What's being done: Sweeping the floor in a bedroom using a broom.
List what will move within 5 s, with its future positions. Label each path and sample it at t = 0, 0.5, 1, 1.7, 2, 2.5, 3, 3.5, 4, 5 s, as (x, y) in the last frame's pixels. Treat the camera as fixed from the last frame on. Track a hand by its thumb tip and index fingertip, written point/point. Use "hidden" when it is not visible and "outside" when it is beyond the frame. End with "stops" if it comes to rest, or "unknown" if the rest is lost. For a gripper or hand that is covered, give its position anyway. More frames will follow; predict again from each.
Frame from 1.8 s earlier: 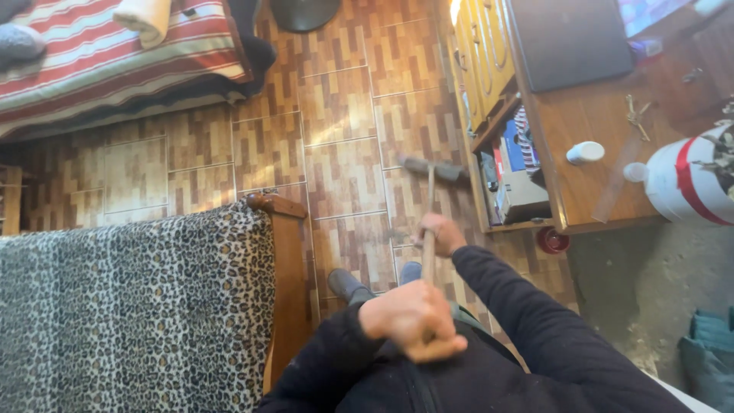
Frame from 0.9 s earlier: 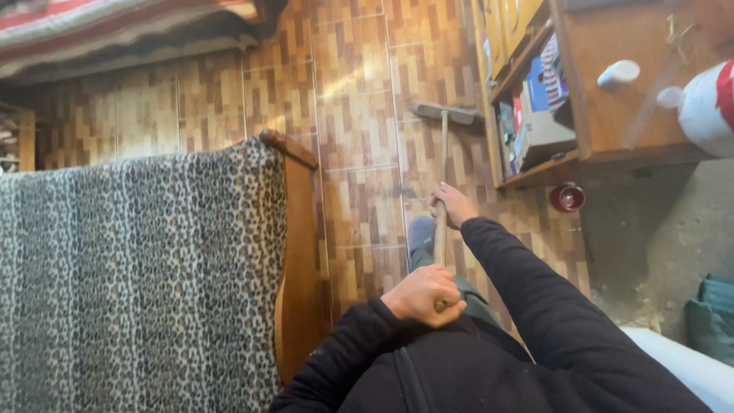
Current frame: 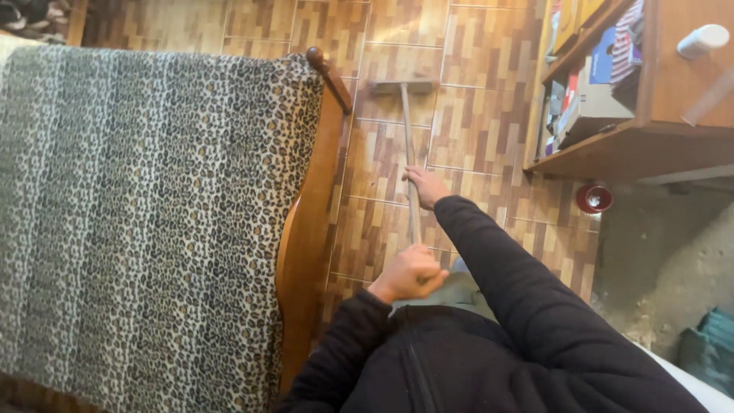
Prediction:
wooden-handled broom: (412, 178) (432, 281) (397, 231) (417, 322) (392, 289) (467, 351) (445, 251) (495, 338) (480, 240) (541, 235)
left hand: (445, 278)/(422, 283) outside (488, 322)/(466, 333) outside (509, 377)/(486, 386) outside (520, 353)/(501, 361) outside (548, 365)/(520, 370) (587, 360)/(557, 359)
right hand: (407, 191)/(407, 184) (408, 287)/(420, 284) (398, 249)/(395, 240) (399, 323)/(413, 320) (394, 300)/(395, 292) (439, 339)/(454, 336) (439, 255)/(427, 243) (452, 318)/(465, 315) (464, 238)/(458, 235) (504, 240)/(509, 231)

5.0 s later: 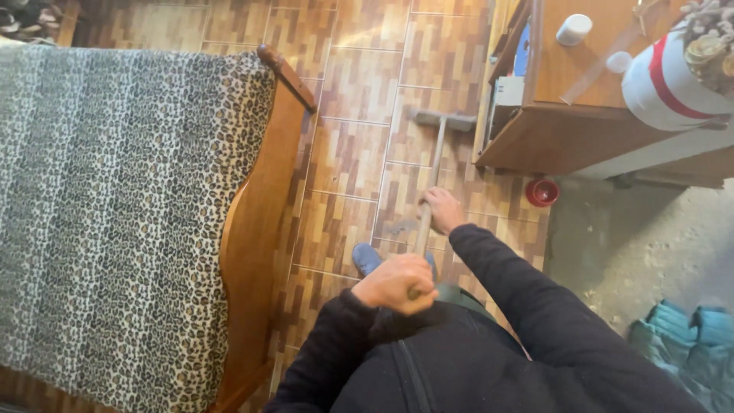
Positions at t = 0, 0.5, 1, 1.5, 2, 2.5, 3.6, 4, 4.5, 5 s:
wooden-handled broom: (430, 201) (420, 261) (443, 183) (437, 174) (440, 181) (400, 199) (402, 225) (400, 191) (399, 258) (402, 209)
left hand: (435, 299)/(410, 298) (428, 405)/(373, 381) (459, 301)/(423, 296) (429, 295)/(391, 287) (440, 308)/(410, 296) (370, 341)/(322, 312) (386, 333)/(345, 316) (406, 289)/(376, 289) (385, 369)/(344, 335) (414, 313)/(388, 310)
right hand: (418, 215)/(422, 206) (395, 259)/(411, 263) (424, 188)/(433, 194) (417, 172)/(428, 178) (424, 178)/(436, 184) (386, 187)/(396, 199) (388, 219)/(396, 227) (388, 199)/(395, 203) (386, 251)/(397, 258) (394, 218)/(399, 211)

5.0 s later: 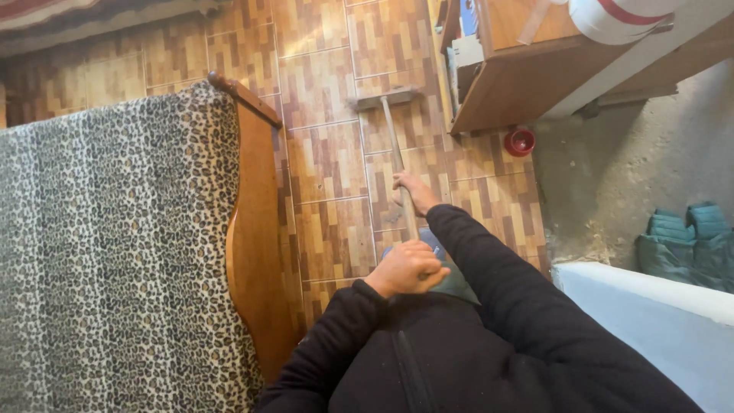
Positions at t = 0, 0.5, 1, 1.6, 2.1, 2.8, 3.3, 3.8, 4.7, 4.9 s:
wooden-handled broom: (403, 184) (370, 275) (340, 212) (410, 299) (367, 303) (382, 390) (456, 379) (450, 290) (422, 94) (426, 79)
left hand: (448, 275)/(422, 280) (375, 396)/(324, 379) (402, 287)/(390, 294) outside (484, 313)/(473, 329) outside outside (532, 292)/(534, 312) (413, 25)/(409, 52) (433, 4)/(426, 32)
right hand: (394, 197)/(397, 189) (359, 272)/(372, 271) (349, 228)/(346, 220) (400, 308)/(417, 299) (391, 308)/(381, 303) (392, 386)/(402, 379) (460, 393)/(468, 380) (473, 300)/(453, 273) (571, 206)/(570, 206) (584, 186)/(583, 190)

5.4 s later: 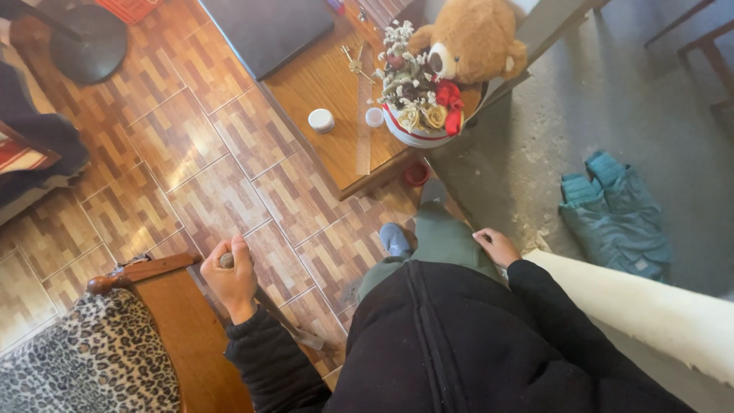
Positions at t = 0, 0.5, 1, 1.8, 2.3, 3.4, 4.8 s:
wooden-handled broom: (266, 302) (265, 329) outside outside outside outside outside
left hand: (236, 236)/(245, 257) (235, 273)/(243, 295) outside outside outside outside outside
right hand: (474, 235)/(474, 234) (464, 221)/(465, 220) (436, 212)/(437, 208) outside outside outside outside

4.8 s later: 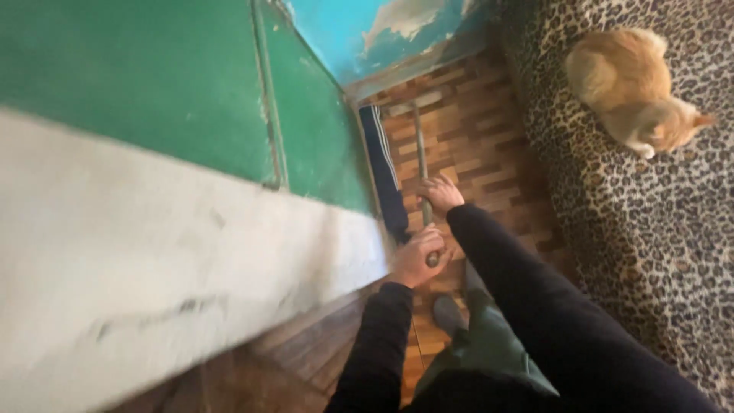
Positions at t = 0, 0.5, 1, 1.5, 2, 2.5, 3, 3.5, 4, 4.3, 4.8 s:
wooden-handled broom: (424, 184) (443, 216) (435, 158) (451, 209) (441, 152) (447, 232) (430, 153) (444, 237) (432, 151) (436, 191) (440, 196)
left hand: (452, 252)/(444, 252) (473, 294)/(443, 298) (458, 227)/(440, 240) (474, 265)/(439, 267) (470, 218)/(458, 224) (461, 271)/(433, 280) (459, 223)/(442, 232) (462, 292)/(428, 295) (459, 221)/(446, 230) (461, 244)/(437, 255) (474, 271)/(445, 278)
right hand: (418, 206)/(419, 199) (422, 229)/(432, 231) (416, 182)/(428, 184) (422, 230)/(433, 232) (430, 171)/(429, 171) (416, 239)/(432, 245) (424, 178)/(423, 172) (415, 242)/(431, 249) (430, 181)/(425, 166) (422, 209)/(428, 204) (425, 209)/(432, 215)

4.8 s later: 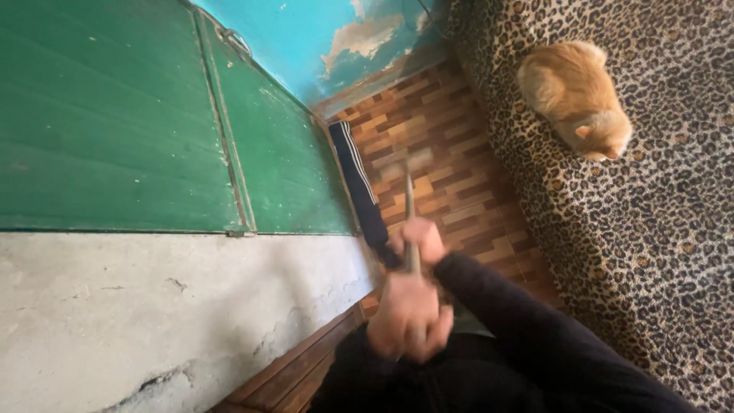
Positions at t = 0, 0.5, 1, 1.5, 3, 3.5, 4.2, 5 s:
wooden-handled broom: (411, 233) (405, 227) (412, 252) (406, 231) (470, 271) (474, 221) (471, 276) (483, 312)
left hand: (447, 315)/(420, 324) (429, 294)/(407, 307) (441, 342)/(408, 348) (427, 293)/(402, 307) (481, 406)/(453, 390) (474, 313)/(459, 315) (470, 407)/(441, 398) outside
right hand: (400, 241)/(407, 247) (396, 242)/(400, 234) (395, 255)/(400, 253) (392, 244)/(399, 239) (439, 272)/(455, 276) (457, 233)/(460, 227) (444, 264)/(456, 273) (448, 300)/(468, 308)

